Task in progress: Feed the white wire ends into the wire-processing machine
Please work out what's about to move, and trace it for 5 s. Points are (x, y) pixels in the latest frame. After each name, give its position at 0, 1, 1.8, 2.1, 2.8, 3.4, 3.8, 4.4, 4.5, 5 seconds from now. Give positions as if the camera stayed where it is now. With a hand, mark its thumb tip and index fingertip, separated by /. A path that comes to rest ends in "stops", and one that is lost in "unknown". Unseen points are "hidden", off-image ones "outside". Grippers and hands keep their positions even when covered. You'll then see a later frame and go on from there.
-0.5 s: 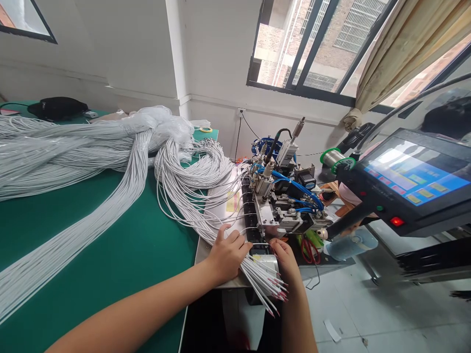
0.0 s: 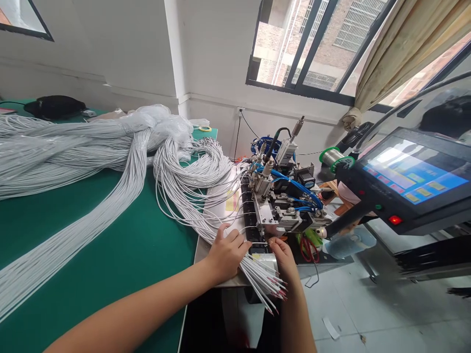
white wire: hidden hidden hidden hidden (265, 267) (264, 254) (263, 251) (264, 247) stops
right hand: (270, 242)/(272, 249) (270, 241)/(272, 251) (275, 243)/(274, 249) (285, 251)/(283, 257) (281, 275)/(279, 279) (277, 251)/(277, 256) (277, 248)/(276, 251) (278, 244)/(274, 248) stops

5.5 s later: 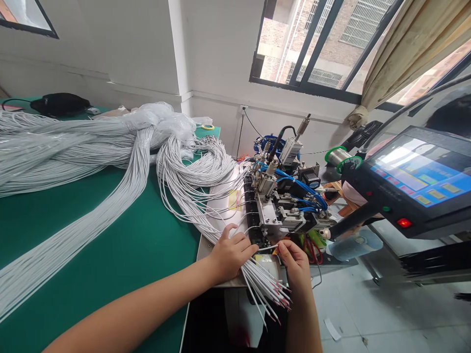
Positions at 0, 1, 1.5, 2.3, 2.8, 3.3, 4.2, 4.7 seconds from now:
left hand: (245, 252)/(257, 248) (242, 251)/(254, 244) (243, 251)/(253, 245) (243, 252)/(251, 245) (244, 249)/(251, 239) (246, 249)/(255, 248) stops
right hand: (280, 245)/(277, 249) (273, 242)/(276, 252) (272, 243)/(276, 251) (285, 250)/(285, 261) (288, 253)/(288, 265) (292, 255)/(292, 266) (289, 257)/(287, 268) (289, 257)/(287, 267)

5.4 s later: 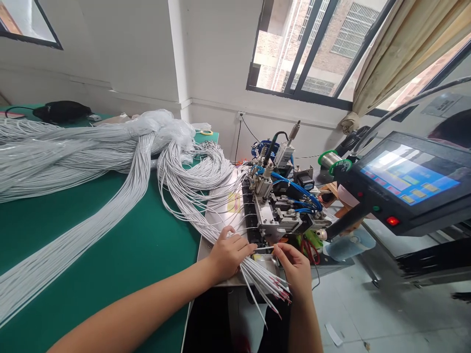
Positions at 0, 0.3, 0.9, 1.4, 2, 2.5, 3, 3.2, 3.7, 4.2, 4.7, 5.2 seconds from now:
white wire: (265, 248) (263, 250) (266, 247) (265, 244) (267, 244) (269, 243) (260, 239) hidden hidden hidden hidden hidden
white wire: hidden hidden hidden hidden hidden hidden hidden (267, 258) (266, 254) (265, 249) stops
left hand: (247, 250)/(256, 247) (246, 251)/(255, 249) (247, 251)/(258, 245) (245, 250)/(259, 244) (246, 251)/(264, 244) (249, 251)/(267, 243) (244, 252)/(256, 244) (248, 248)/(257, 244) (250, 251)/(255, 250) stops
right hand: (275, 248)/(274, 248) (274, 247)/(271, 246) (275, 248)/(272, 250) (272, 243)/(272, 251) (271, 241)/(274, 251) (271, 240)/(272, 252) (283, 248)/(280, 258) (283, 260)/(280, 265) (280, 255)/(279, 261) (275, 244)/(272, 246) stops

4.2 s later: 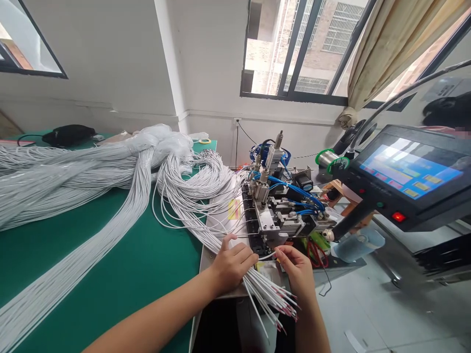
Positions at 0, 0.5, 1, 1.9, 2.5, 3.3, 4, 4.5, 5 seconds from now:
left hand: (249, 258)/(256, 260) (248, 258)/(255, 260) (248, 259)/(255, 260) (249, 260)/(255, 260) (250, 261)/(255, 260) (251, 261)/(256, 259) (248, 255)/(258, 250) (247, 257)/(257, 251) (248, 257)/(255, 253)

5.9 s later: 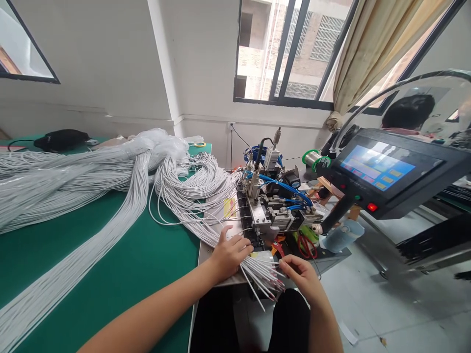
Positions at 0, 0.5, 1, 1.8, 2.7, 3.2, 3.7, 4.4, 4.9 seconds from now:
white wire: (266, 261) (263, 249) (258, 245) (258, 244) (259, 244) (259, 245) (259, 244) (258, 241) (257, 240)
left hand: (243, 249)/(252, 248) (248, 252)/(249, 252) (244, 248)/(243, 253) (243, 250)/(243, 252) (242, 252)/(244, 253) (242, 252)/(244, 252) (242, 252)/(246, 250) (243, 252)/(249, 244) (241, 253)/(249, 242)
right hand: (280, 261)/(281, 269) (274, 242)/(274, 247) (270, 238)/(265, 240) (271, 241)/(267, 241) (271, 240)/(267, 241) (272, 241)/(267, 242) (267, 242)/(267, 243) (266, 239)/(267, 244) (264, 237)/(268, 246)

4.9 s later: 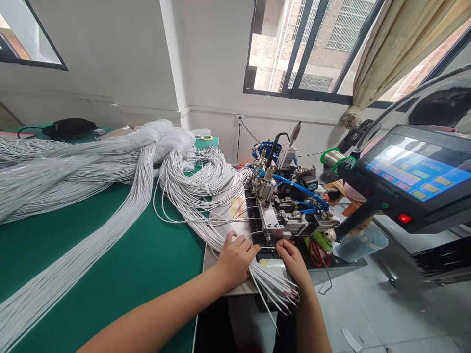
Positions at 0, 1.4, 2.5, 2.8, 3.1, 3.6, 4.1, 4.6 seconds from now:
bundle of white wires: (261, 275) (261, 292) (263, 282) (262, 280) (262, 280) (262, 278) (263, 287) (261, 281)
white wire: hidden (281, 262) (267, 249) (266, 248) hidden hidden hidden hidden
white wire: hidden hidden (275, 263) (275, 265) (276, 266) (272, 255) (280, 272) (274, 253)
left hand: (249, 259)/(259, 248) (260, 269)/(269, 264) (249, 262)/(258, 251) (247, 262)/(256, 253) (247, 263)/(255, 253) (251, 260)/(260, 249) (259, 263)/(265, 261) (253, 260)/(263, 254)
right hand: (276, 244)/(279, 253) (295, 252)/(293, 258) (276, 245)/(280, 255) (281, 248)/(283, 259) (297, 266)/(294, 272) (290, 247)/(287, 248) (293, 271)/(296, 281) (284, 245)/(283, 252)

